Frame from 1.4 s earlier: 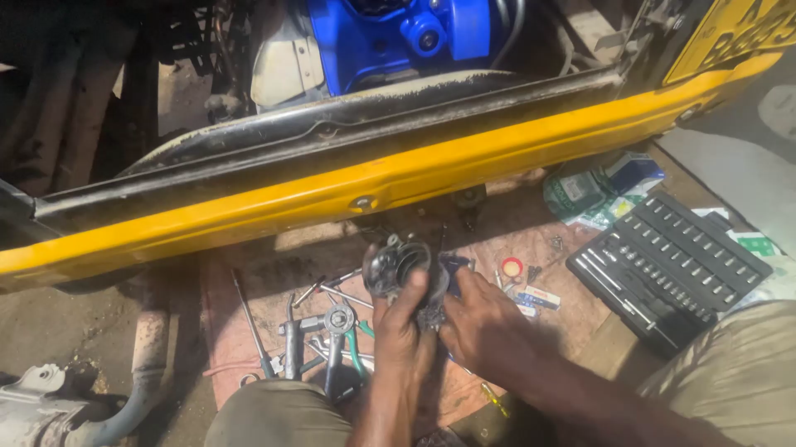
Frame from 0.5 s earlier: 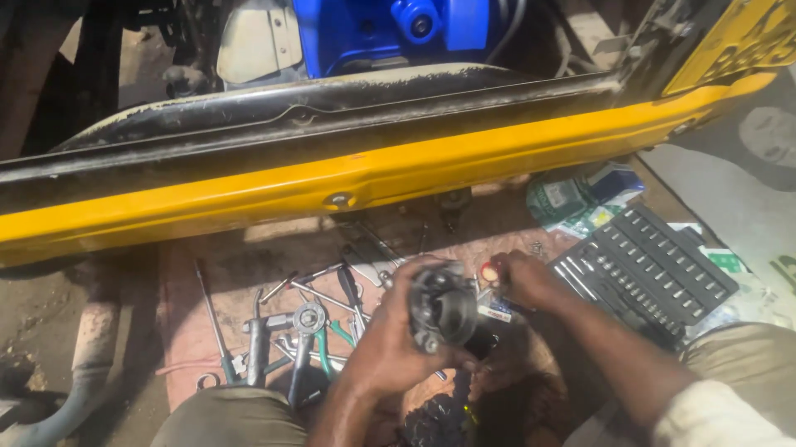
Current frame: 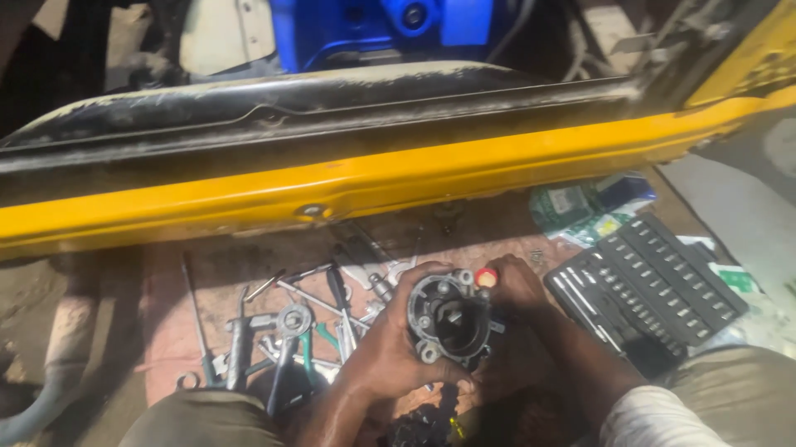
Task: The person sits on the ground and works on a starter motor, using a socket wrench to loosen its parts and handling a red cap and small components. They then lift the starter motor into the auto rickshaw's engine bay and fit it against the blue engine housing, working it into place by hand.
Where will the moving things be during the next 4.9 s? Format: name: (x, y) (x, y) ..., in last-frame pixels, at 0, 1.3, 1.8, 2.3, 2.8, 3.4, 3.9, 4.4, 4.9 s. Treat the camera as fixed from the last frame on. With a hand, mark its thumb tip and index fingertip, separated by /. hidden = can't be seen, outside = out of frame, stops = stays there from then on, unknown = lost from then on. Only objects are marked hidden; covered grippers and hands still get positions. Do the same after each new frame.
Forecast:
silver starter motor nose housing: (450, 319) (432, 359) (419, 338) (377, 295) (339, 293) (216, 362) (254, 342) (317, 347) (324, 347)
black starter motor body: (458, 357) (458, 357) (458, 357) (458, 357) (437, 341) (409, 403) outside outside outside
small red cap with grease: (486, 278) (470, 336) (504, 256) (499, 272) (495, 284) stops
left hand: (467, 386)/(444, 270) outside/(426, 285) (451, 416)/(410, 271) (417, 337)/(361, 248) (354, 316)/(348, 276) (96, 407)/(173, 320) (186, 403)/(189, 301) (307, 349)/(291, 290) (336, 350)/(329, 295)
right hand: (481, 290)/(487, 276) (483, 392)/(429, 345) (509, 284)/(501, 238) (488, 283)/(489, 268) (447, 369)/(448, 325) (452, 408)/(439, 358) outside/(442, 401) outside/(412, 362) outside/(402, 363)

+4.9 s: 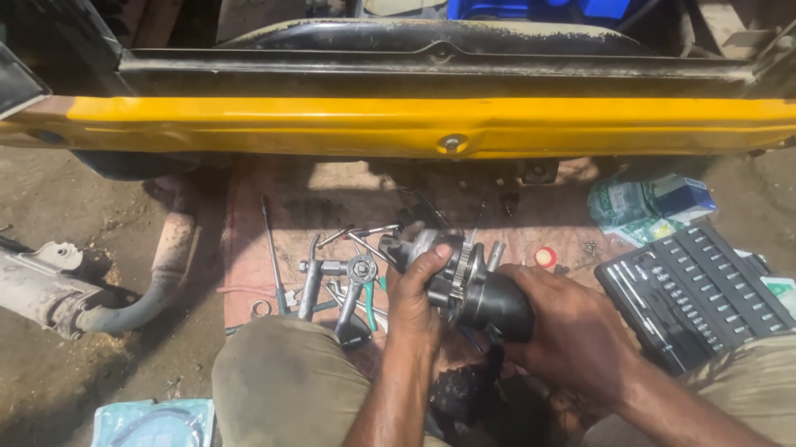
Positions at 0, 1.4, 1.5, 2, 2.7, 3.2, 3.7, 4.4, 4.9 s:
black starter motor body: (495, 303) (496, 298) (500, 297) (498, 302) (470, 328) (497, 322) (502, 319) (499, 319) (492, 316)
left hand: (443, 252)/(425, 221) (442, 273)/(428, 223) (441, 274)/(429, 224) (445, 269)/(433, 226) (451, 247)/(437, 233) (454, 237)/(450, 237) (446, 230)/(441, 233) (442, 247)/(435, 223) (437, 267)/(426, 227)
right hand: (505, 344)/(496, 270) (497, 349)/(501, 271) (497, 347)/(500, 272) (498, 345)/(495, 269) (494, 358)/(481, 274) (502, 359)/(480, 282) (510, 356)/(489, 271) (488, 358)/(489, 267) (491, 347)/(488, 279)

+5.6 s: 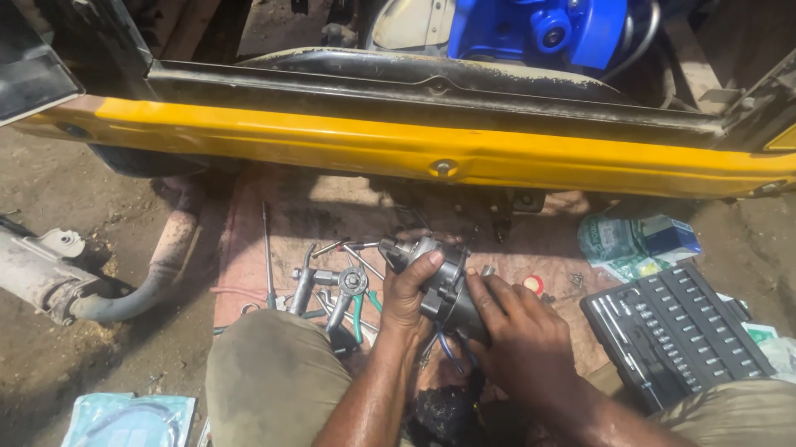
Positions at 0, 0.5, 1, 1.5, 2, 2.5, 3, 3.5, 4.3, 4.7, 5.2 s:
silver starter motor nose housing: (423, 266) (416, 246) (413, 245) (431, 235) (433, 233) (417, 229) (415, 224) (427, 219) (420, 219) stops
black starter motor body: (470, 310) (466, 299) (455, 297) (468, 286) (476, 290) (463, 292) (462, 287) (459, 270) (451, 264) stops
small metal bolt: hidden hidden hidden hidden (514, 277) (461, 259) (460, 255) (467, 243) (472, 242) stops
left hand: (436, 258)/(425, 231) (435, 252)/(416, 218) (404, 246)/(431, 244) (424, 238)/(442, 239) (435, 243)/(451, 238) (426, 245)/(425, 227) (427, 249)/(420, 217) (441, 267)/(432, 213) (435, 244)/(424, 212) stops
right hand: (474, 347)/(468, 269) (469, 329)/(472, 258) (513, 310)/(481, 271) (576, 287)/(577, 288) (525, 274)/(524, 270) (467, 278)/(460, 263) (482, 263)/(472, 253) (480, 249)/(470, 247) (479, 250)/(466, 270) (483, 241)/(470, 264) (484, 231)/(470, 275)

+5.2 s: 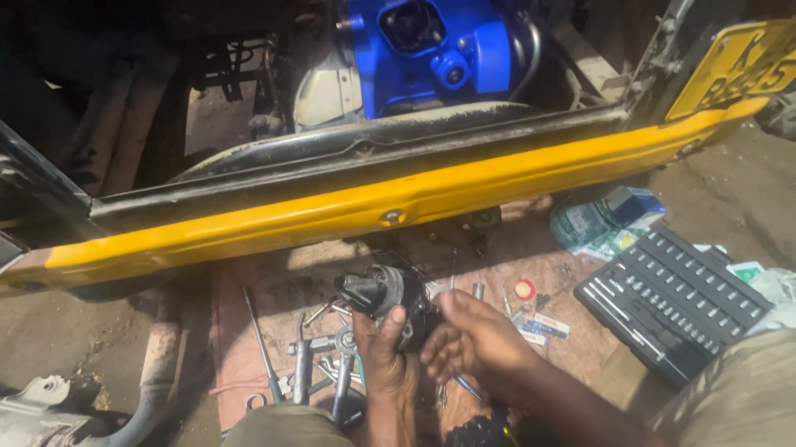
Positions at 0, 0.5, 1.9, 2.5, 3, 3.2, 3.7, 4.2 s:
silver starter motor nose housing: (377, 292) (373, 292) (370, 284) (407, 265) (392, 272) (381, 279) (419, 270) (395, 262)
black starter motor body: (420, 322) (414, 324) (430, 324) (452, 323) (434, 330) (436, 340) (454, 325) (434, 323)
small metal bolt: hidden hidden hidden hidden hidden hidden (550, 265) (539, 243)
left hand: (400, 311)/(379, 278) (396, 314)/(376, 279) (383, 295)/(380, 276) (391, 299)/(428, 287) (378, 296)/(419, 293) (391, 304)/(410, 291) (399, 293)/(450, 288) (362, 294)/(434, 288)
right hand: (439, 283)/(439, 329) (441, 285)/(438, 326) (452, 278)/(456, 301) (562, 265)/(557, 260) (561, 246)/(562, 246) (572, 247)/(573, 248) (553, 264)/(553, 261) (538, 241)/(540, 240)

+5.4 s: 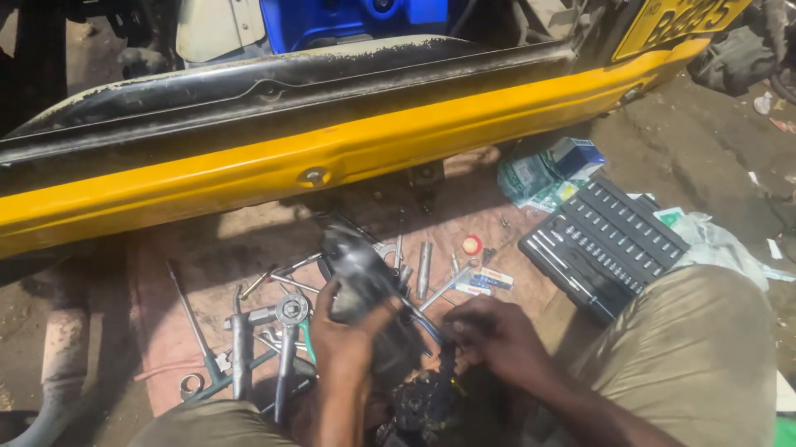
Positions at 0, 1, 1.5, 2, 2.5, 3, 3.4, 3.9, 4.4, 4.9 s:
silver starter motor nose housing: (348, 258) (429, 339) (461, 351) (457, 342) (458, 340) (446, 337) (464, 296) (428, 275) (412, 276) (393, 296)
black starter motor body: (388, 338) (345, 352) (381, 351) (375, 349) (377, 348) (368, 347) (373, 325) hidden hidden hidden
left hand: (393, 304)/(347, 274) (415, 354)/(414, 272) (437, 359)/(464, 285) (429, 354)/(452, 279) (426, 353)/(453, 279) (425, 348)/(446, 276) (419, 327)/(432, 251) (435, 295)/(392, 237) (428, 305)/(356, 241) (390, 333)/(329, 267)
right hand: (457, 327)/(450, 321) (446, 328)/(432, 320) (466, 336)/(461, 318) (457, 329)/(457, 317) (451, 330)/(454, 319) (445, 321)/(447, 308) (475, 235)/(481, 233) (503, 237)/(504, 238) (490, 273)/(486, 269) (393, 351)/(384, 339)

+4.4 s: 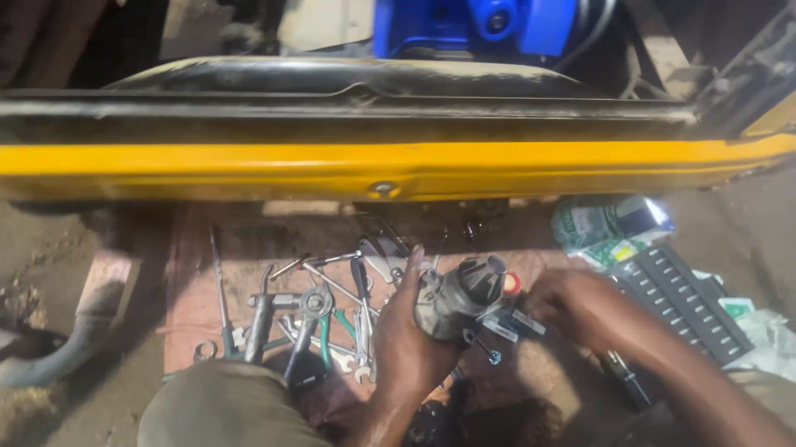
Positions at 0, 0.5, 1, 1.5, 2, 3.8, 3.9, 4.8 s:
silver starter motor nose housing: (461, 296) (441, 315) (438, 310) (449, 306) (471, 307) hidden hidden (293, 295)
small metal bolt: hidden (419, 362) (421, 345) (431, 342) (455, 334) hidden hidden hidden
left hand: (470, 330)/(412, 243) (427, 350)/(384, 268) (448, 348)/(385, 267) (432, 346)/(396, 264) (481, 334)/(425, 263) unknown
right hand: (537, 310)/(533, 305) (431, 374)/(426, 359) (428, 360)/(433, 334) (439, 354)/(445, 338) (464, 345)/(472, 330) (557, 264)/(560, 264) (546, 267)/(552, 269) (379, 292)/(370, 280)

